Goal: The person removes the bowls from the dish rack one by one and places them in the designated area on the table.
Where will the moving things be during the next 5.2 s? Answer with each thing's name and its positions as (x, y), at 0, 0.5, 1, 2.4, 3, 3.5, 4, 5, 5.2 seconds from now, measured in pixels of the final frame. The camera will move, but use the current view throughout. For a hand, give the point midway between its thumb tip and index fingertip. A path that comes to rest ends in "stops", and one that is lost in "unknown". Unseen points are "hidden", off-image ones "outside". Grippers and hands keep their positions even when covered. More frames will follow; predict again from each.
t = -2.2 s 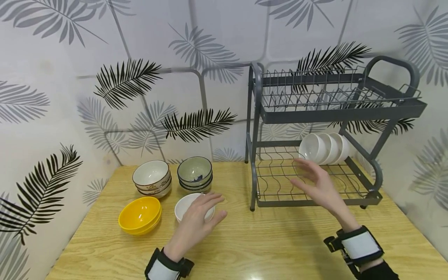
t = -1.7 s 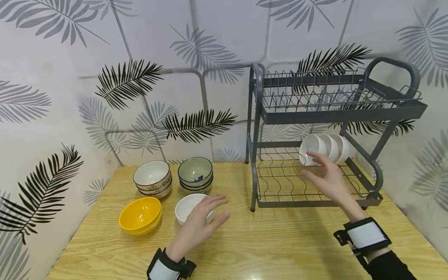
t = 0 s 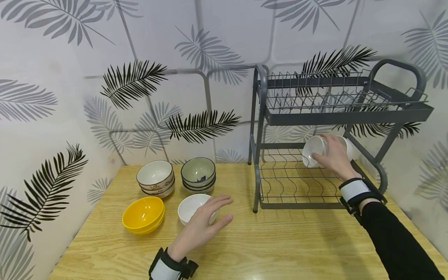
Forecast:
white bowl: (315, 151) (314, 151) (312, 152) (310, 152) (313, 149) (311, 147) (308, 147) (306, 150) (305, 152)
right hand: (310, 144) (305, 147) (302, 150) (300, 152) (301, 145) stops

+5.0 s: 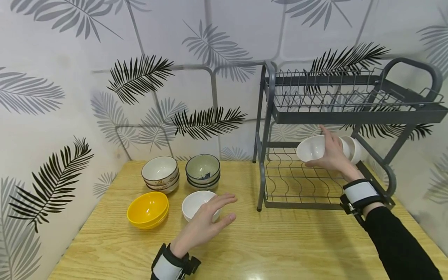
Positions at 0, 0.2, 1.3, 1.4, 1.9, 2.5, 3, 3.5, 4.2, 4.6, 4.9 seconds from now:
white bowl: (313, 150) (313, 151) (308, 177) (305, 181) (288, 198) (266, 210) (260, 216) (257, 218) (252, 218) (242, 210) (235, 204)
right hand: (308, 143) (308, 145) (304, 168) (301, 172) (285, 188) (266, 199) (261, 203) (259, 204) (259, 205) (259, 201) (259, 200)

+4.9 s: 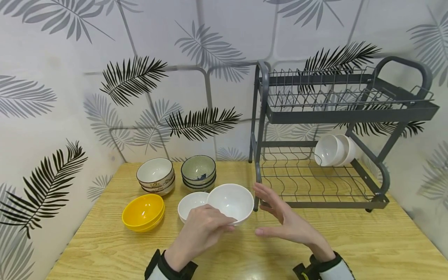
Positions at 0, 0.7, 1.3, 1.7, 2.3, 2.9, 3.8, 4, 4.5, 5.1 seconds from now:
white bowl: (230, 205) (210, 195) (200, 199) (198, 201) stops
left hand: (236, 220) (223, 206) (218, 205) (215, 206) (215, 210) (215, 212) (226, 205) stops

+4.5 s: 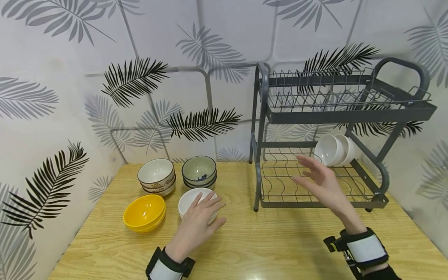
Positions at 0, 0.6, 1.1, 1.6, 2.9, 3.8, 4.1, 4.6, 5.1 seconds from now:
right hand: (292, 164) (302, 151) (308, 147) (314, 144) (320, 142) (322, 144) (320, 143) (312, 138) (313, 139)

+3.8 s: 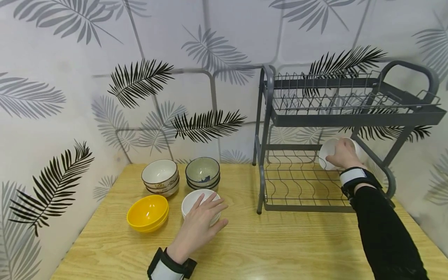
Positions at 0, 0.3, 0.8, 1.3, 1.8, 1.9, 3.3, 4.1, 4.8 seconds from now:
white bowl: (333, 154) (332, 153) (331, 153) (330, 153) (331, 148) (332, 148) (318, 162) (300, 187) (282, 205)
right hand: (327, 147) (325, 146) (317, 141) (318, 142) (323, 137) (323, 137) (324, 146) (301, 166) (280, 181)

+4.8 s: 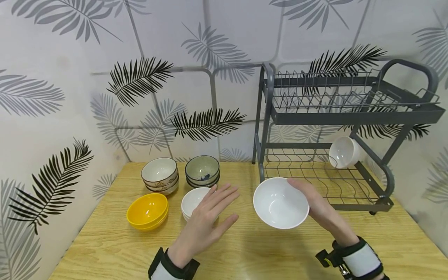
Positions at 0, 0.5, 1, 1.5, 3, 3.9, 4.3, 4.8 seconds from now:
white bowl: (281, 203) (270, 210) (267, 212) (266, 212) (239, 201) (228, 199) stops
left hand: (240, 199) (248, 212) (252, 221) (252, 225) (233, 215) (227, 208) stops
right hand: (279, 180) (268, 185) (265, 186) (265, 186) (265, 189) stops

